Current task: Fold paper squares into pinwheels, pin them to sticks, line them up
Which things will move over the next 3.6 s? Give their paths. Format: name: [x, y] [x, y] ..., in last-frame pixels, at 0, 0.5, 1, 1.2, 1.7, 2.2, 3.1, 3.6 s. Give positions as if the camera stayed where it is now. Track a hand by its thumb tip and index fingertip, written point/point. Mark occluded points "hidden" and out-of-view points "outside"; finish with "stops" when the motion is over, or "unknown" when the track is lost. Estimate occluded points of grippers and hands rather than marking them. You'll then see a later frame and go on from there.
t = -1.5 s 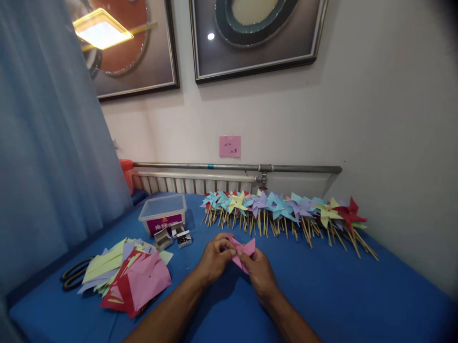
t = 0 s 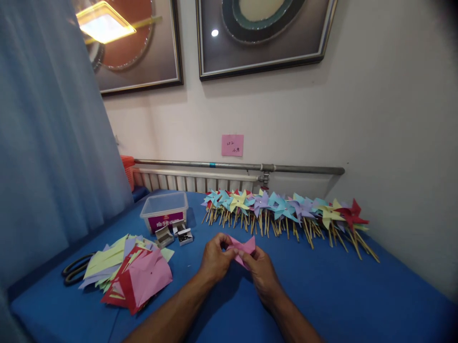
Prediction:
left hand: [236, 249]/[231, 247] [242, 252]/[236, 252] [241, 252]/[237, 255] [241, 252]/[235, 256] [243, 251]/[238, 255] [245, 254]/[238, 256] [239, 253]/[237, 251] [238, 250]/[234, 251]

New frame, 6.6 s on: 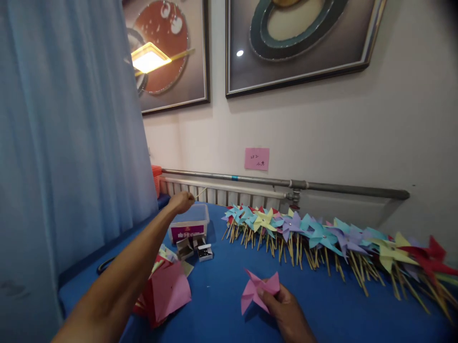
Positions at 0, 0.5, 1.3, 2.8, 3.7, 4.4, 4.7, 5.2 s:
pink paper pinwheel: [259, 290] [267, 280] [271, 278] [272, 278] [269, 278] [273, 278] [271, 278] [279, 276]
thin wooden stick: [198, 195] [230, 257] [243, 263] [233, 264] [238, 264] [232, 272] [234, 273] [248, 273]
left hand: [195, 205]/[198, 207] [234, 257]/[234, 253] [245, 268]/[240, 270] [234, 255]/[237, 257] [239, 263]/[243, 271] [238, 253]/[236, 257] [238, 254]/[236, 259] [248, 264]/[241, 263]
right hand: [257, 284]/[255, 285] [263, 280]/[265, 277] [268, 276]/[271, 278] [270, 277]/[274, 280] [269, 277]/[271, 275] [273, 279]/[279, 281] [270, 281]/[274, 281] [276, 276]/[282, 280]

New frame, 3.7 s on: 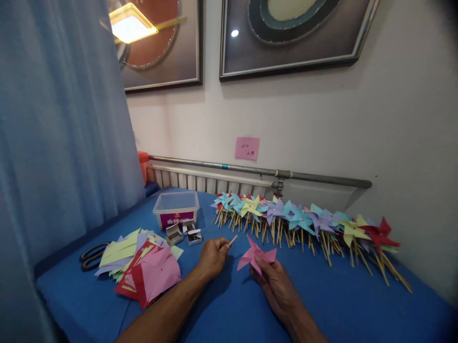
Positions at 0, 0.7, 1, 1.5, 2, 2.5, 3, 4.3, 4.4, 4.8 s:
pink paper pinwheel: [255, 256] [259, 256] [257, 256] [264, 254] [271, 249] [270, 249] [261, 253] [252, 259] stops
thin wooden stick: [227, 246] [222, 253] [224, 253] [236, 253] [247, 271] [239, 262] hidden [240, 261] hidden hidden
left hand: [229, 245]/[232, 251] [228, 236]/[225, 239] [228, 237]/[226, 241] [237, 245]/[230, 245] [239, 269]/[244, 274] [233, 265]/[240, 266] [238, 259]/[241, 265] [250, 260]/[246, 265] stops
right hand: [256, 255]/[257, 254] [259, 257]/[264, 259] [256, 258]/[259, 258] [261, 254]/[266, 257] [266, 251]/[275, 257] [268, 250]/[276, 256] [262, 254]/[266, 256] [250, 258]/[248, 256] stops

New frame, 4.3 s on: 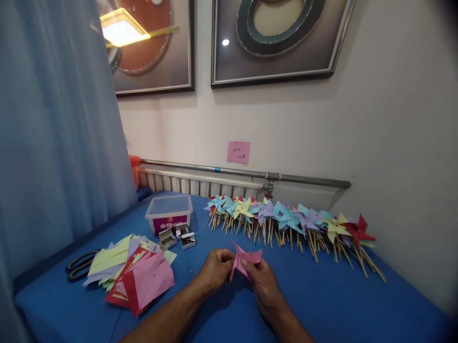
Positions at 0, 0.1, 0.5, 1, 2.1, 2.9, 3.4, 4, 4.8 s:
pink paper pinwheel: [244, 259] [244, 259] [243, 261] [244, 261] [244, 259] [255, 255] [236, 231] [241, 235] [242, 245]
thin wooden stick: [233, 261] hidden hidden hidden hidden [240, 268] [230, 255] [237, 258] [241, 277]
left hand: [241, 260]/[238, 265] [242, 260]/[237, 265] [243, 259]/[235, 264] [242, 260]/[237, 267] [244, 261]/[237, 269] [234, 271]/[234, 275] [230, 257]/[229, 259] [239, 263]/[233, 266] [242, 286]/[236, 284]

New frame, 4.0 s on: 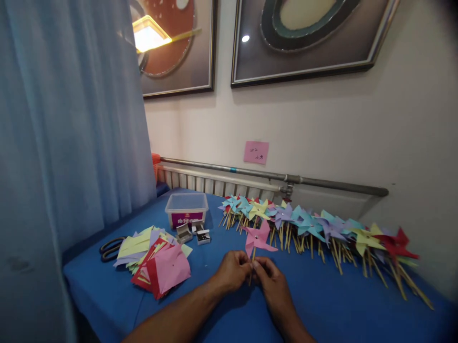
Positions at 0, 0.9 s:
pink paper pinwheel: [258, 238] [261, 248]
thin wooden stick: [253, 260] [259, 280]
left hand: [256, 266]/[250, 268] [260, 289]/[253, 286]
right hand: [254, 261]/[252, 263] [292, 342]/[284, 338]

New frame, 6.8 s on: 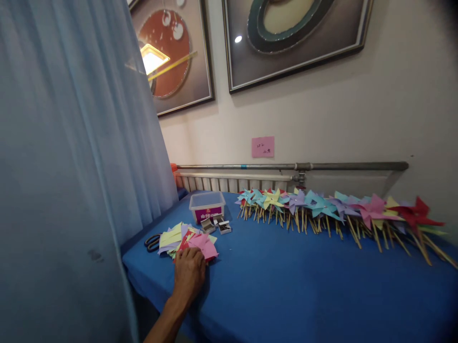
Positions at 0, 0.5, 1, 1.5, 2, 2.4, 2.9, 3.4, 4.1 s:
pink paper square with diagonal cuts: [203, 246] [196, 234] [250, 277] [264, 249] [266, 247] [266, 248] [265, 249] [265, 252] [259, 243]
left hand: [202, 256]/[205, 258] [194, 237]/[194, 241] [234, 265]/[231, 274] [252, 238]/[248, 243] [263, 237]/[260, 238] [263, 236]/[258, 238] [263, 237]/[256, 239] [264, 239]/[258, 240] [256, 232]/[250, 234]

